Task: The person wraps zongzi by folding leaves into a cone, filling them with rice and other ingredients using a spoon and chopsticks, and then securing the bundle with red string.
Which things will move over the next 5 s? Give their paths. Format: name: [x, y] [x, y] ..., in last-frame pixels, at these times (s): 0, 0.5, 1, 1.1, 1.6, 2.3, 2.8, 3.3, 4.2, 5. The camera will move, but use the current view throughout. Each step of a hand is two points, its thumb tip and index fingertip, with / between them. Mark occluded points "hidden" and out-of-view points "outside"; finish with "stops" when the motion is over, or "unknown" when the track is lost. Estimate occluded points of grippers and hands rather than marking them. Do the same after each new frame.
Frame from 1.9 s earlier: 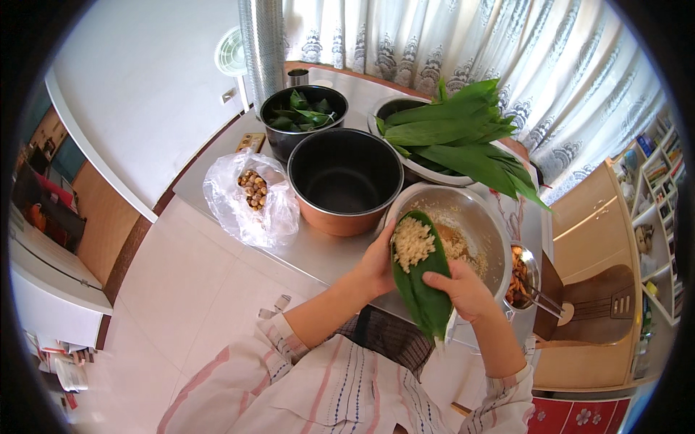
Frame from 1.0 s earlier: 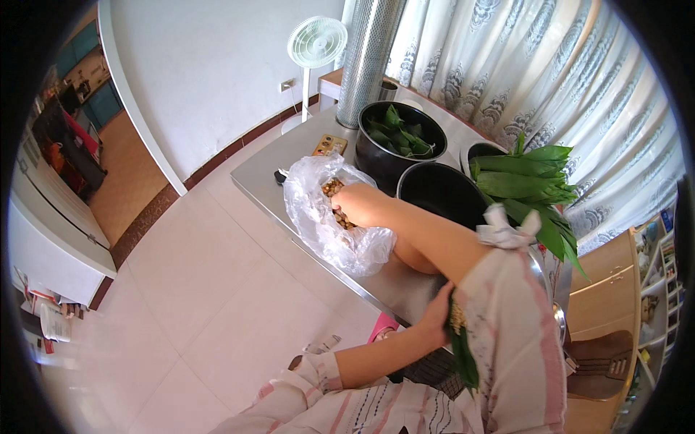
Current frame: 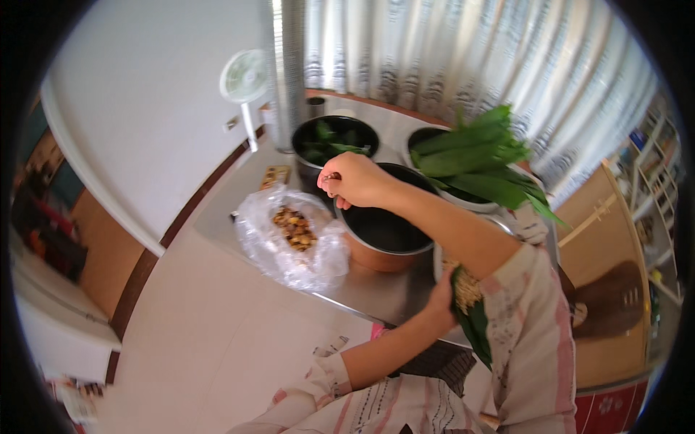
green leaf cone with rice: [471, 309] [494, 305] [493, 309] [492, 311] [488, 316] [489, 313] [470, 301] [457, 302] [475, 301] [483, 302]
small brown filling pieces: [331, 180] [501, 269] [497, 275] [496, 274] [488, 280] [493, 281] [466, 274] [456, 274] [478, 272] [487, 272]
left hand: [457, 266]/[476, 271] [477, 254]/[498, 258] [480, 260]/[497, 262] [475, 258]/[495, 262] [473, 262]/[492, 266] [475, 265]/[494, 268] [464, 258]/[479, 264] [454, 260]/[470, 265] [476, 258]/[490, 262] [483, 260]/[497, 266]
right hand: [327, 187]/[327, 191] [499, 278]/[498, 269] [502, 283]/[500, 273] [500, 282]/[498, 272] [493, 284]/[491, 276] [499, 284]/[499, 280] [517, 285]/[515, 282] [506, 307]/[502, 300] [570, 300]/[566, 301] [574, 290]/[565, 292]

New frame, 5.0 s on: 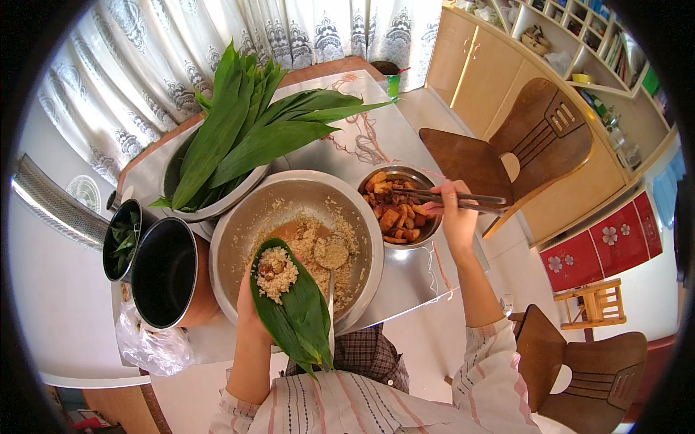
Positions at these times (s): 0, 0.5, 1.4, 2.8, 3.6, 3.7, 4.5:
green leaf cone with rice: [291, 302] [293, 306] [296, 306] [293, 308] [308, 302] stops
pair of dark chopsticks: [447, 200] [439, 195] [467, 205] [458, 210] [321, 271] [320, 272] [312, 276]
piece of marinated pork: hidden hidden hidden [397, 210] [283, 288] [284, 288] [275, 284]
right hand: [447, 182]/[436, 191] [442, 178]/[434, 187] [469, 185]/[456, 196] [456, 189]/[447, 200] [366, 211]/[356, 232] stops

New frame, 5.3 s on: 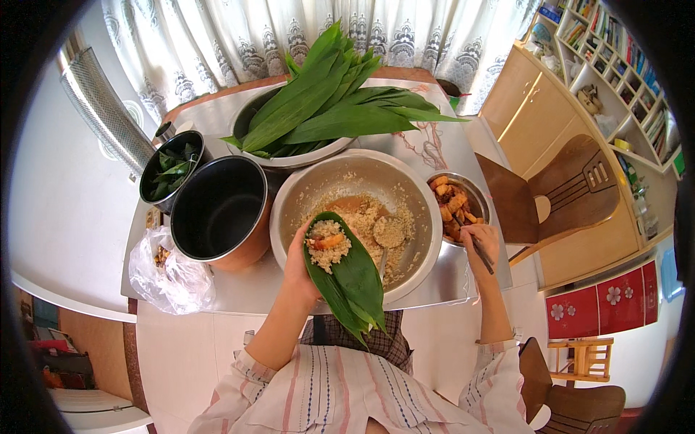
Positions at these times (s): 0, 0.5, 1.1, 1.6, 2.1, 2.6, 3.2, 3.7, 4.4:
green leaf cone with rice: [343, 271] [308, 268] [315, 277] [315, 277] [316, 277] [322, 275] [347, 265] stops
long metal spoon: [384, 258] [384, 258] [409, 223] [373, 271] [379, 277] [422, 235] [390, 273] [412, 246] [401, 250]
pair of dark chopsticks: [476, 245] [471, 250] [464, 257] stops
piece of marinated pork: [329, 241] [293, 238] [302, 246] [301, 247] [303, 245] [308, 247] hidden hidden hidden
left hand: [307, 221]/[334, 220] [276, 224]/[298, 221] [283, 228]/[304, 227] [279, 227]/[301, 226] [281, 226]/[303, 225] [288, 229]/[311, 227] [310, 221]/[335, 215] [309, 219]/[337, 214] [304, 217]/[342, 221]
right hand: [465, 233]/[465, 229] [435, 253]/[420, 236] [395, 227]/[403, 231] [374, 274]/[367, 260] [376, 282]/[372, 271] [423, 224]/[414, 232] [388, 274]/[379, 262] [424, 244]/[410, 241] [406, 261]/[391, 243]

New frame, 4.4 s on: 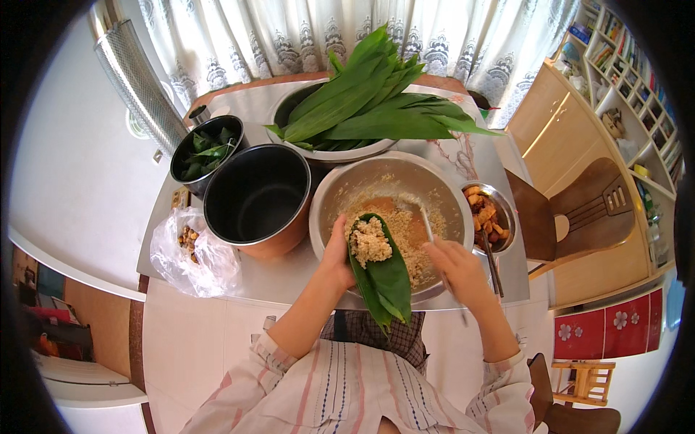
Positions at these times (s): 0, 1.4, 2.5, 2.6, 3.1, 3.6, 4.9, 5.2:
green leaf cone with rice: [378, 267] [358, 274] [361, 283] [362, 282] [377, 267] [381, 271] stops
long metal spoon: [435, 252] [447, 286] [455, 277] [459, 277] [474, 248] [441, 269] [447, 252] [437, 257]
left hand: [344, 211]/[379, 219] [333, 218]/[355, 222] [337, 226]/[359, 227] [339, 225]/[359, 228] [349, 214]/[372, 217] [353, 208]/[383, 215] [339, 201]/[387, 209] [334, 206]/[381, 211]
right hand: [439, 263]/[428, 244] [447, 308]/[440, 290] [454, 292]/[455, 280] [459, 291]/[462, 277] [498, 261]/[485, 247] [444, 278]/[438, 268] [446, 248]/[440, 240] [431, 255]/[426, 248]

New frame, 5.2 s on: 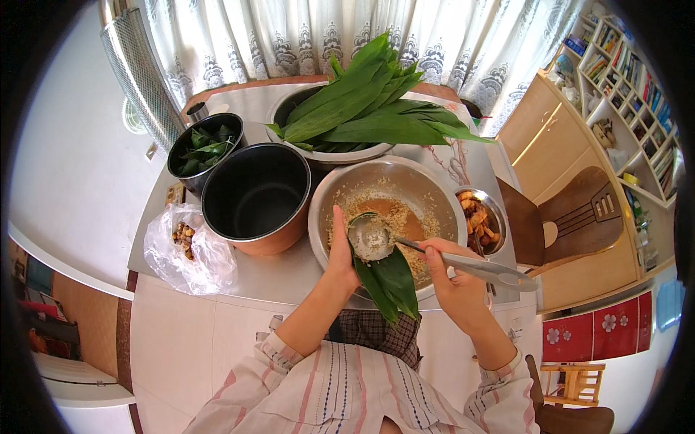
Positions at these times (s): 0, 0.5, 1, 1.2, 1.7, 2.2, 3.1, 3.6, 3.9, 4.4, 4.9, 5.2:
green leaf cone with rice: [382, 269] [382, 277] [391, 284] [389, 282] [386, 283] [385, 284] [381, 274] [381, 282] [381, 272] stops
long metal spoon: [437, 254] [461, 216] [453, 209] [459, 202] [459, 206] [447, 218] [464, 256] [458, 245] [454, 244] [422, 270] [417, 270] [439, 258]
left hand: [334, 205]/[378, 212] [341, 204]/[388, 215] [363, 207]/[404, 224] [364, 208]/[403, 224] [352, 205]/[403, 225] [343, 209]/[406, 229] [369, 211]/[389, 217] [376, 225]/[394, 231] [360, 217]/[381, 219] [356, 215]/[377, 217] stops
right hand: [430, 253]/[425, 246] [467, 218]/[458, 210] [457, 204]/[447, 201] [478, 193]/[465, 194] [469, 201]/[458, 198] [445, 218]/[438, 211] [472, 268]/[468, 261] [453, 251]/[449, 246] [452, 256]/[449, 248] [421, 275]/[414, 264] [424, 284]/[412, 277] [433, 262]/[427, 255]

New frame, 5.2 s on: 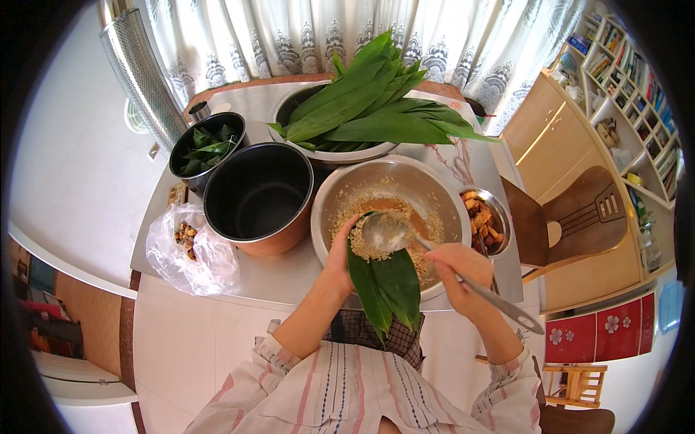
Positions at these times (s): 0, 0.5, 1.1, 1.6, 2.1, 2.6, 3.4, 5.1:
long metal spoon: [443, 260] [437, 257] [432, 270] [414, 273] [429, 229] [420, 318] stops
left hand: [356, 214]/[380, 215] [354, 216]/[381, 217] [352, 213]/[374, 213] [354, 213]/[378, 216] [343, 212]/[366, 211] [348, 217]/[371, 216] [351, 218]/[377, 218] [366, 226]/[383, 229]
right hand: [436, 264]/[431, 257] [431, 253]/[425, 249] [426, 266]/[420, 262] [417, 287]/[409, 278] [437, 257]/[432, 243] [419, 274]/[410, 251] [404, 283]/[388, 264] [395, 282]/[381, 271]

